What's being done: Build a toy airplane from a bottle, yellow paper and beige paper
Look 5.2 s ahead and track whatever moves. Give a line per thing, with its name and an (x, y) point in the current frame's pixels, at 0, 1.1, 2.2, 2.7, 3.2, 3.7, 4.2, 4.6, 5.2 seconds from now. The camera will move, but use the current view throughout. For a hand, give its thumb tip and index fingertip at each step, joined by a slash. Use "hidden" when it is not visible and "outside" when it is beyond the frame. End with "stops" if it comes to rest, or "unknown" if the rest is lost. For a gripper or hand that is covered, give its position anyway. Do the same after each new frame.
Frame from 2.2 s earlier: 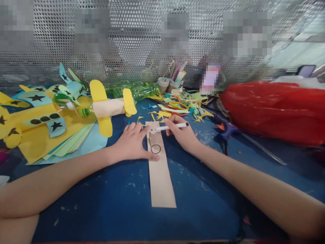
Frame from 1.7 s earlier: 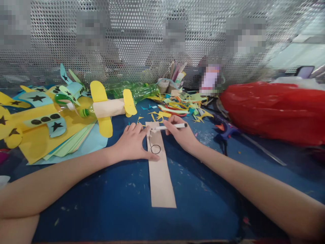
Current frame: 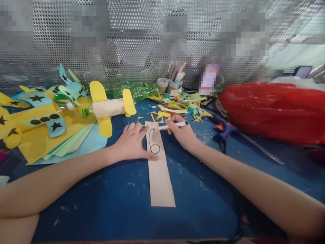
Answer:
beige paper strip with propeller drawing: (159, 163) (160, 164) (160, 163) (161, 173) (159, 177) (194, 112) (148, 122) (152, 135) (161, 153)
white marker pen: (172, 126) (172, 129) (174, 129) (174, 115) (178, 118) (176, 120) (172, 123) (177, 125) (174, 125)
left hand: (160, 159)/(151, 127) (160, 158)/(149, 127) (160, 158)/(150, 127) (156, 142)/(148, 123) (149, 149)/(156, 145) (147, 116)/(145, 121) (150, 131)/(147, 135) (142, 126)/(146, 125) (146, 134)/(150, 132)
right hand: (164, 120)/(172, 127) (167, 124)/(174, 127) (167, 124)/(176, 129) (173, 110)/(176, 115) (173, 110)/(173, 114) (167, 115)/(169, 119) (164, 120)/(159, 122) (165, 120)/(164, 129) (172, 117)/(173, 124)

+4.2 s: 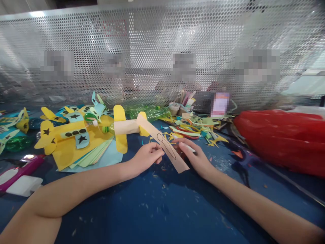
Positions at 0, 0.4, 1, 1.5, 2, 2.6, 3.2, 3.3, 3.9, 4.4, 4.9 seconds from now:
beige paper strip with propeller drawing: (162, 142) (166, 156) (175, 175) (176, 177) (176, 177) (176, 178) (176, 178) (176, 178) (176, 178) (176, 178) hidden
white marker pen: (186, 146) (191, 148) (188, 148) (184, 153) (183, 154) (183, 155) (182, 154) (182, 151) stops
left hand: (165, 152)/(161, 155) (157, 146)/(160, 145) (160, 154)/(164, 153) (171, 172)/(162, 148) stops
right hand: (178, 142)/(173, 144) (179, 142)/(178, 151) (185, 140)/(187, 147) (177, 143)/(186, 150) (174, 145)/(183, 152) (175, 147)/(183, 153) (175, 146)/(183, 152) (176, 143)/(184, 151) stops

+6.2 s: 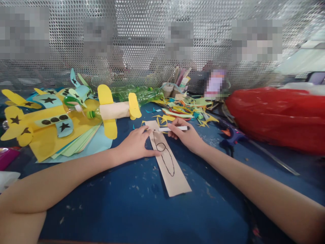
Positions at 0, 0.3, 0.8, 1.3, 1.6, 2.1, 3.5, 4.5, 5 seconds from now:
white marker pen: (172, 129) (171, 129) (172, 128) (172, 128) (173, 128) (175, 127) (177, 129) (181, 126) (174, 125)
left hand: (162, 154)/(152, 131) (162, 154)/(152, 131) (163, 154)/(152, 131) (162, 154)/(152, 131) (163, 154)/(153, 131) (163, 154)/(153, 131) (162, 154)/(152, 131) (162, 154)/(154, 130) (141, 126)/(147, 124)
right hand: (166, 123)/(172, 129) (165, 124)/(172, 129) (166, 124)/(172, 128) (167, 123)/(172, 128) (167, 122)/(173, 128) (168, 121)/(175, 128) (173, 125)/(179, 131) (177, 120)/(186, 128) (176, 120)/(178, 124)

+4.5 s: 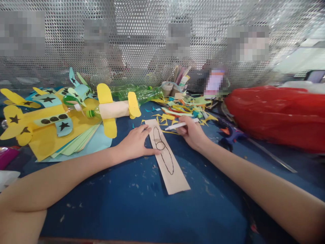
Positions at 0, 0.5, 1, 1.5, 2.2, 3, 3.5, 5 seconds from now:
white marker pen: (181, 125) (174, 124) (169, 125) (164, 127) (166, 124) (161, 134) (158, 135) hidden
black marker cap: hidden (142, 123) (144, 127) (144, 126) (148, 124) (139, 134) (138, 134) hidden
left hand: (162, 153)/(153, 129) (141, 125)/(146, 123) (142, 130)/(149, 123) (142, 130)/(149, 122) (143, 125)/(145, 125) (140, 117)/(143, 122) (137, 116)/(141, 121) (158, 142)/(152, 130)
right hand: (176, 119)/(185, 127) (176, 118)/(178, 123) (168, 122)/(173, 126) (164, 128)/(163, 126) (169, 122)/(167, 124) (161, 135)/(154, 132) (158, 136)/(151, 133) (183, 118)/(181, 117)

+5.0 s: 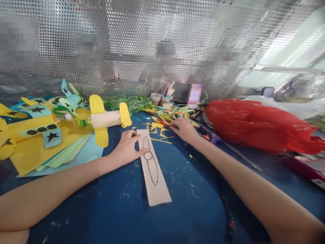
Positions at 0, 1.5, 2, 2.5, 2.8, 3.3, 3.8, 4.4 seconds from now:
beige paper strip with propeller drawing: (152, 166) (144, 163) (132, 161) (131, 159) (132, 146) (132, 146) (133, 148) (137, 138)
scissors with red and yellow handles: (166, 121) (175, 109) (186, 105) (164, 115) (160, 126) (175, 106) (171, 111) (162, 120)
left hand: (148, 150)/(143, 138) (142, 145)/(144, 141) (142, 143)/(147, 141) (139, 139)/(140, 136) (126, 128)/(127, 128) (127, 128)/(128, 128) (128, 129)/(129, 129) (130, 120)/(130, 120)
right hand: (170, 127)/(169, 126) (168, 118)/(176, 121) (172, 102)/(172, 110) (153, 118)/(161, 126) (151, 125)/(158, 132) (163, 104)/(165, 108) unknown

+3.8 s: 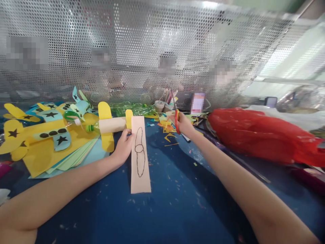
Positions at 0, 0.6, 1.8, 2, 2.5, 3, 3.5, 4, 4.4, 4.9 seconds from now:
beige paper strip with propeller drawing: (140, 154) (145, 144) (140, 122) (140, 120) (142, 122) (143, 124) (142, 124) stops
scissors with red and yellow handles: (176, 120) (168, 128) (165, 133) (164, 135) stops
left hand: (134, 135)/(135, 135) (137, 126)/(136, 126) (137, 121)/(138, 125) (137, 119)/(139, 122) (140, 119)/(142, 122) (141, 119)/(142, 124) (141, 120)/(141, 126) stops

